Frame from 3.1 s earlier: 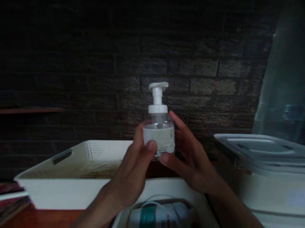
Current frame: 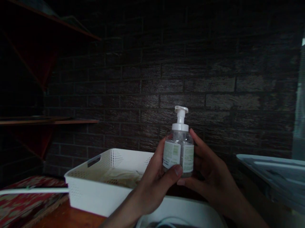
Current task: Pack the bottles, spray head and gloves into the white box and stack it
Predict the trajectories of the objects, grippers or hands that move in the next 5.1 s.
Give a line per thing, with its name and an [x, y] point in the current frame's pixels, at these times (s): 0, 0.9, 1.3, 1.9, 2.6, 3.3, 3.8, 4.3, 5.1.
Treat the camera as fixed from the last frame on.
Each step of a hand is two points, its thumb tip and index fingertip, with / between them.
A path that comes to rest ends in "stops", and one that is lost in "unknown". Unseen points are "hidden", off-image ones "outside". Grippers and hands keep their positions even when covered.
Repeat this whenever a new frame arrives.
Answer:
left hand: [183, 164]/[177, 136] [181, 165]/[176, 137] [189, 165]/[183, 141] [188, 168]/[179, 139] [191, 173]/[179, 139] [189, 172]/[180, 141] [190, 169]/[176, 137] [183, 166]/[179, 141] [179, 158]/[177, 139]
right hand: [181, 184]/[190, 131] [182, 177]/[188, 133] [184, 179]/[188, 132] [181, 177]/[186, 133] [181, 177]/[187, 133] [181, 176]/[187, 133] [183, 173]/[188, 134] [180, 178]/[187, 134] [183, 175]/[187, 134]

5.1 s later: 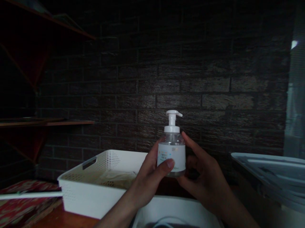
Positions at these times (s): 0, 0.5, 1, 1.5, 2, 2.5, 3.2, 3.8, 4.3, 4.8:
clear foam pump bottle: [172, 150] [172, 150] [174, 151] [173, 158] [177, 168] [177, 171] [178, 170] [174, 162] [169, 166] [166, 176]
left hand: [174, 158]/[173, 139] [177, 159]/[175, 141] [182, 164]/[177, 141] [183, 171]/[177, 140] [185, 185]/[192, 164] [189, 189]/[192, 171] [189, 192]/[193, 163] [179, 168]/[176, 144] [166, 149]/[167, 133] [160, 148]/[170, 135]
right hand: [178, 175]/[182, 134] [178, 173]/[181, 135] [177, 172]/[180, 139] [175, 175]/[173, 145] [179, 172]/[174, 151] [182, 169]/[175, 149] [180, 168]/[177, 147] [172, 177]/[172, 151] [166, 194]/[165, 162] [165, 215]/[156, 176]

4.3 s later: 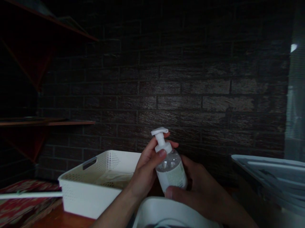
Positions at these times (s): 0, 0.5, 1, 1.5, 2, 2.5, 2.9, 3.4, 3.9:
clear foam pump bottle: [169, 167] [167, 177] [167, 182] [166, 173] [168, 169] [168, 164] [175, 152] [174, 154] [173, 154]
left hand: [166, 150]/[168, 135] [161, 149]/[170, 137] [162, 152]/[172, 139] [163, 145]/[169, 136] [163, 143]/[168, 138] [166, 148]/[165, 137] [169, 146]/[176, 145] [165, 141]/[176, 144] [163, 140]/[175, 145]
right hand: [167, 195]/[165, 163] [166, 215]/[157, 177] unknown

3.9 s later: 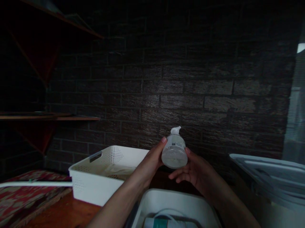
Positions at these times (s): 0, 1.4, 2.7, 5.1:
clear foam pump bottle: [174, 151] [188, 200] outside outside
left hand: [166, 137]/[177, 143] outside/[182, 196] outside outside/[153, 193]
right hand: [185, 147]/[171, 157] [222, 216]/[207, 193] outside outside/[208, 197]

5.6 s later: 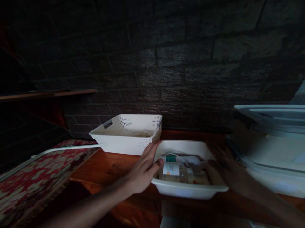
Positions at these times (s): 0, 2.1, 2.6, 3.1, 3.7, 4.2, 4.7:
white disposable glove: hidden [142, 136] [150, 130] [169, 119] [182, 125] [186, 119] [186, 132]
left hand: [162, 159]/[163, 143] [140, 136]/[140, 134] unknown

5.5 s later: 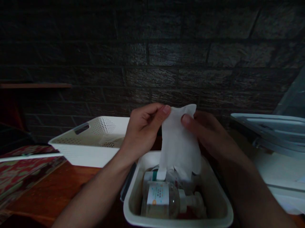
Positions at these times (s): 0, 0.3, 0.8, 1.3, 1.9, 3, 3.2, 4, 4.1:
white disposable glove: [180, 142] [180, 147] [181, 139] [156, 124] [155, 141] [197, 151] [198, 152] [182, 142] [179, 130]
left hand: [171, 108]/[168, 123] [178, 114]/[179, 122] [151, 95]/[157, 101] [120, 91]/[125, 91] [157, 102]/[158, 113] [200, 160]/[194, 156] [199, 173]/[197, 165] [183, 106]/[181, 117] [184, 91]/[180, 105]
right hand: [180, 116]/[177, 123] [167, 136]/[167, 131] [166, 133]/[168, 146] [163, 142]/[170, 154] [176, 150]/[171, 131] [219, 93]/[204, 109] [227, 91]/[211, 107] [178, 121]/[175, 121] [173, 136]/[171, 127]

